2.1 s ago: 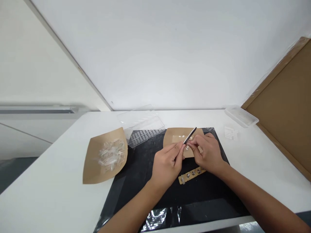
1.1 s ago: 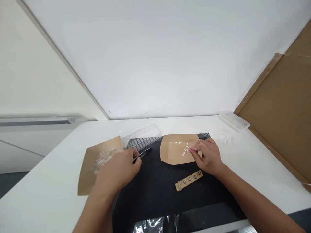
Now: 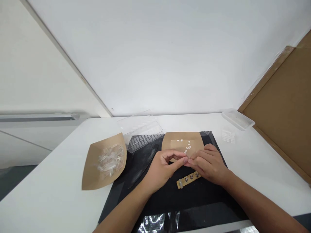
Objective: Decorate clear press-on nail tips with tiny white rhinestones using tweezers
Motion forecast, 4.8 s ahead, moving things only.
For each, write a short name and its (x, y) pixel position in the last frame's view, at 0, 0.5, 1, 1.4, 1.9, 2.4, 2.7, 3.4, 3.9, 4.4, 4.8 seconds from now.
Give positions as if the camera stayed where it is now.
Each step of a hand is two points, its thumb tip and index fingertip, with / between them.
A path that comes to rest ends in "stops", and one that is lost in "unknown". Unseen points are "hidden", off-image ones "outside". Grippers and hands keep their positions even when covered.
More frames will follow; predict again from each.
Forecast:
clear nail tip: (188, 159) (188, 159) (190, 162) (192, 169) (192, 169) (191, 169) (191, 169) (188, 178) stops
left hand: (188, 159)/(188, 157) (191, 160)/(188, 160) (189, 176)/(189, 170) (187, 191)/(188, 180) (188, 180)/(185, 183) (190, 179)/(183, 184) (190, 178)/(183, 184) (185, 184)/(182, 176) (180, 172)/(178, 172) (182, 174)/(180, 176) (181, 165)/(179, 169)
right hand: (189, 160)/(197, 168) (185, 164)/(189, 158) (189, 165)/(192, 157) (189, 184)/(194, 165) (188, 182)/(193, 164) (188, 182)/(193, 165) (188, 183)/(192, 165) (187, 192)/(191, 174) (185, 198)/(189, 177) (184, 196)/(191, 178) (185, 195)/(186, 175)

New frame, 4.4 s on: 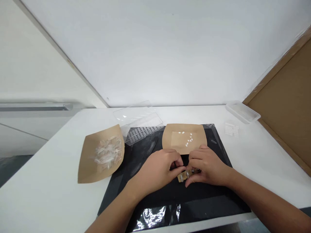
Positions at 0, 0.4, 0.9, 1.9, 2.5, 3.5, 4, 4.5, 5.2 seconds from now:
black nail file: (142, 159) (142, 159) (142, 159) (142, 159) (142, 159) (142, 159) (142, 159) (153, 148) (174, 132)
left hand: (183, 168)/(181, 169) (182, 159)/(180, 163) (174, 143)/(173, 146) (172, 141)/(176, 138) (175, 142)/(174, 132) (165, 137)/(168, 133) (144, 145)/(142, 149) (151, 151)/(147, 159) (170, 137)/(172, 131)
right hand: (185, 190)/(192, 171) (187, 189)/(188, 168) (187, 186)/(189, 177) (185, 182)/(191, 176) (211, 133)/(212, 135) (215, 143)/(216, 144) (215, 138)/(214, 136) (213, 138)/(215, 140) (214, 138)/(216, 140)

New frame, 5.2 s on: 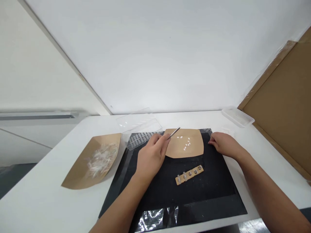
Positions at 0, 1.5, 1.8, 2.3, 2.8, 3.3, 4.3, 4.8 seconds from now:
black nail file: (171, 135) (182, 143) (183, 144) (181, 144) (182, 144) (182, 143) (180, 145) (180, 143)
clear nail tip: (209, 142) (186, 139) (188, 139) (185, 142) (188, 137) (187, 142) (190, 135) (184, 142)
left hand: (169, 140)/(170, 135) (180, 148)/(185, 151) (182, 148)/(182, 161) (180, 148)/(183, 154) (181, 149)/(187, 150) (180, 148)/(187, 149) (182, 148)/(186, 147) (181, 146)/(186, 145)
right hand: (211, 142)/(213, 144) (187, 138)/(190, 143) (189, 137)/(192, 143) (186, 140)/(190, 146) (190, 135)/(195, 142) (188, 140)/(193, 146) (192, 136)/(194, 141) (186, 139)/(190, 144)

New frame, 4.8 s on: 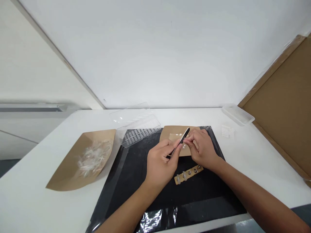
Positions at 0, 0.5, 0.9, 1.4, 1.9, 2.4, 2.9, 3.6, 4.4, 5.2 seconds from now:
black nail file: (181, 142) (181, 141) (182, 141) (181, 141) (177, 140) (144, 150) (145, 157) stops
clear nail tip: (184, 140) (184, 140) (189, 132) (187, 134) (184, 138) (188, 146) (184, 155) (189, 162) (191, 170) (190, 171)
left hand: (181, 145)/(186, 143) (181, 145)/(185, 147) (181, 145)/(184, 149) (180, 145)/(185, 148) (175, 142)/(177, 141) (147, 148)/(146, 137) (181, 156)/(182, 156) (190, 161)/(189, 166) (182, 154)/(181, 158) (182, 159)/(179, 162)
right hand: (187, 136)/(191, 142) (186, 136)/(190, 143) (188, 132)/(191, 138) (187, 135)/(191, 140) (186, 138)/(189, 143) (189, 144)/(196, 148) (189, 155)/(193, 161) (189, 165)/(193, 161) (191, 181)/(192, 167) (190, 183)/(191, 168)

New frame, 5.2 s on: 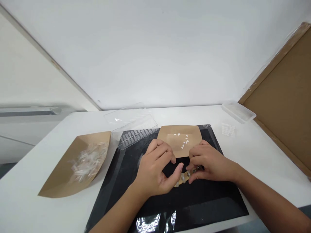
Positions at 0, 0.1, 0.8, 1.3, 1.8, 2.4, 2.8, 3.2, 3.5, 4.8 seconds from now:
clear plastic sprue of nail tips: hidden hidden hidden hidden hidden hidden hidden (213, 127) (213, 128) (201, 125)
left hand: (179, 162)/(175, 165) (179, 162)/(175, 165) (179, 164)/(176, 166) (178, 164)/(176, 166) (176, 163)/(175, 166) (173, 158)/(173, 162) (174, 157)/(172, 162) (167, 146)/(171, 150) (162, 143)/(166, 128) (166, 148)/(171, 132)
right hand: (189, 186)/(189, 170) (188, 185)/(189, 170) (189, 184)/(191, 176) (187, 178)/(193, 178) (187, 178)/(193, 178) (186, 183)/(193, 177) (202, 137)/(204, 134) (209, 130)/(210, 123) (210, 130)/(209, 126) (204, 138)/(204, 134)

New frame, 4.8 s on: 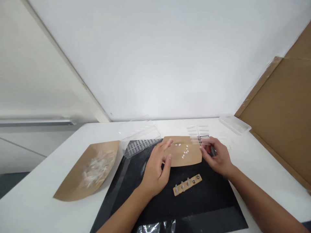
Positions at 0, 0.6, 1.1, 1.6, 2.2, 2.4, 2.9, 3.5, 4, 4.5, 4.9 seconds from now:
clear plastic sprue of nail tips: (199, 136) (180, 153) (176, 149) (168, 154) (163, 155) (170, 157) (173, 165) (173, 163) (175, 169) (176, 168) (176, 163)
left hand: (169, 155)/(173, 141) (183, 164)/(183, 162) (180, 159)/(181, 159) (180, 160)/(179, 165) (177, 159)/(177, 161) (179, 161)/(179, 164) (184, 164)/(184, 170) (184, 165)/(187, 167) (187, 169)/(188, 173) (186, 171)/(188, 172) (184, 167)/(188, 167)
right hand: (202, 148)/(202, 144) (191, 165)/(191, 155) (192, 169)/(192, 148) (190, 168)/(188, 163) (191, 182)/(187, 173) (189, 179)/(190, 176) (184, 183)/(187, 177) (183, 183)/(187, 168) (183, 181)/(189, 173) (185, 176)/(188, 167) (187, 170)/(191, 168)

